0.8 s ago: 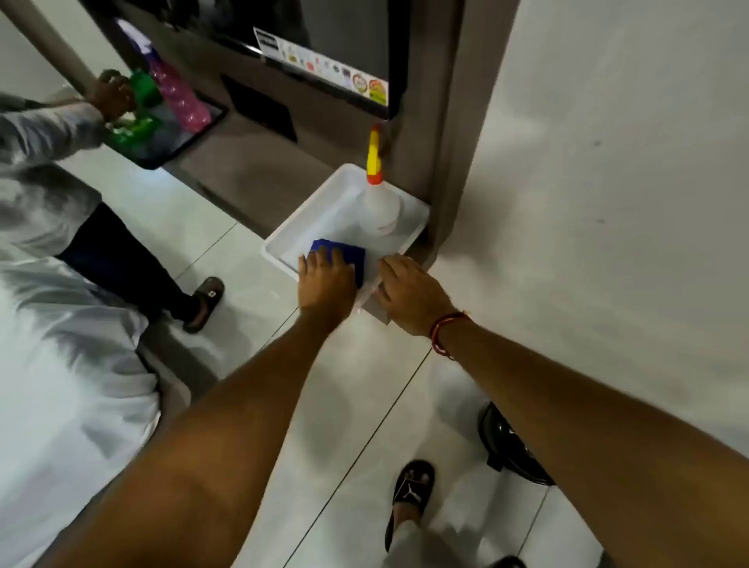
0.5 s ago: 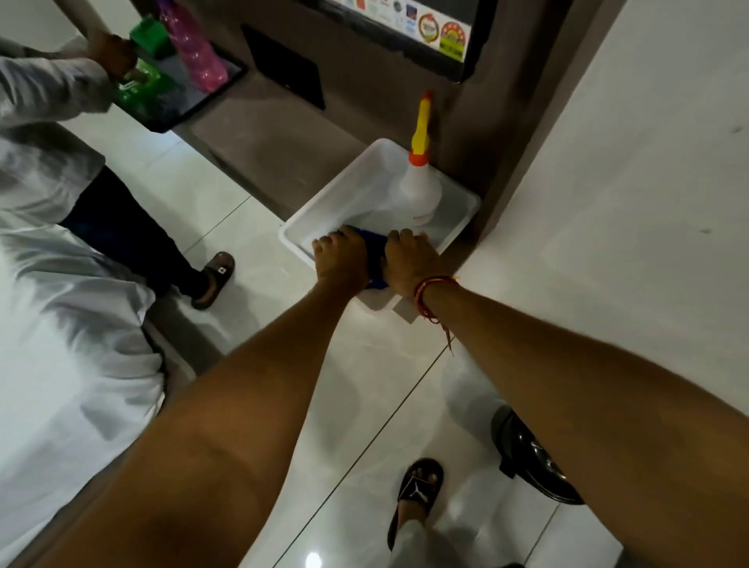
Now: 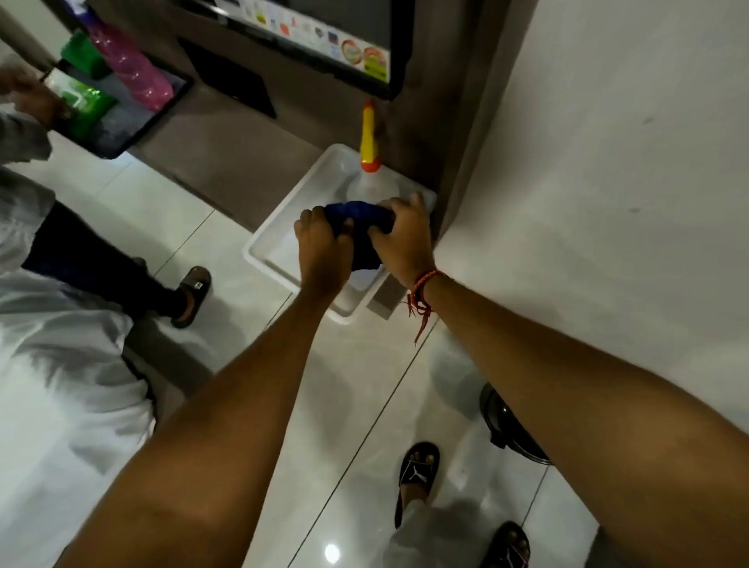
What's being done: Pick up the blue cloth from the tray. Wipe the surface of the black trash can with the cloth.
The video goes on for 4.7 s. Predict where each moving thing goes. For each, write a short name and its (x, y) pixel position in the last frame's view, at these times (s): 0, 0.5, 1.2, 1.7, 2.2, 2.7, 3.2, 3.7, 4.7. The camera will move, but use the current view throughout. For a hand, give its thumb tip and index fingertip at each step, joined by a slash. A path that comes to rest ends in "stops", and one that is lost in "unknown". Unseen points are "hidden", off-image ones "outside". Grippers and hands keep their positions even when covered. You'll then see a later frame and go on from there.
blue cloth: (359, 231) (564, 385) (523, 423) (531, 404) (535, 415) (555, 384) (551, 383) (579, 396) (589, 411)
left hand: (341, 223)/(335, 216) (555, 377)/(541, 347) (519, 406)/(512, 392) (492, 421)/(509, 390) (496, 423)/(511, 390) (498, 428)/(513, 390) (499, 430)/(514, 389) (500, 428)/(516, 389) (546, 435)/(536, 396)
right hand: (370, 229)/(378, 214) (589, 381)/(585, 373) (525, 424)/(538, 405) (519, 405)/(536, 387) (521, 424)/(536, 407) (545, 385)/(565, 373) (536, 386)/(541, 367) (566, 396)/(588, 384) (572, 411)/(591, 395)

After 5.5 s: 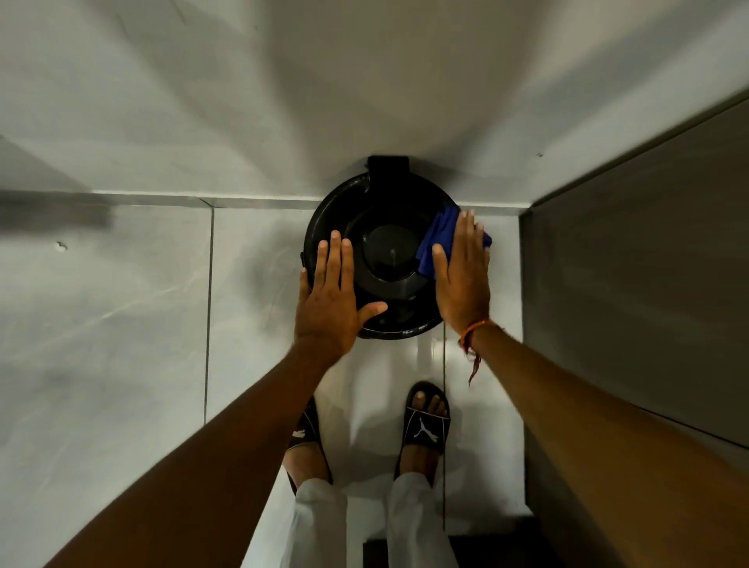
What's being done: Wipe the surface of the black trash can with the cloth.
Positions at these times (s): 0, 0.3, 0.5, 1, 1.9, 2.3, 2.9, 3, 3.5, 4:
blue cloth: (451, 244) (434, 278) (416, 305) (394, 242) (348, 227) (395, 212) (442, 261) (449, 226) (369, 265) (321, 222)
left hand: (387, 302)/(343, 244) (387, 302)/(343, 245) (383, 299)/(344, 244) (364, 303)/(336, 241) (361, 297)/(301, 247) (362, 299)/(319, 237) (368, 296)/(320, 236) (369, 298)/(321, 236) (348, 288)/(327, 247) (275, 184)/(302, 183)
right hand: (439, 248)/(466, 219) (409, 296)/(437, 263) (389, 328)/(416, 293) (370, 267)/(375, 227) (333, 261)/(319, 228) (372, 223)/(380, 184) (432, 271)/(449, 236) (440, 226)/(460, 199) (406, 246)/(429, 220) (353, 182)/(354, 190)

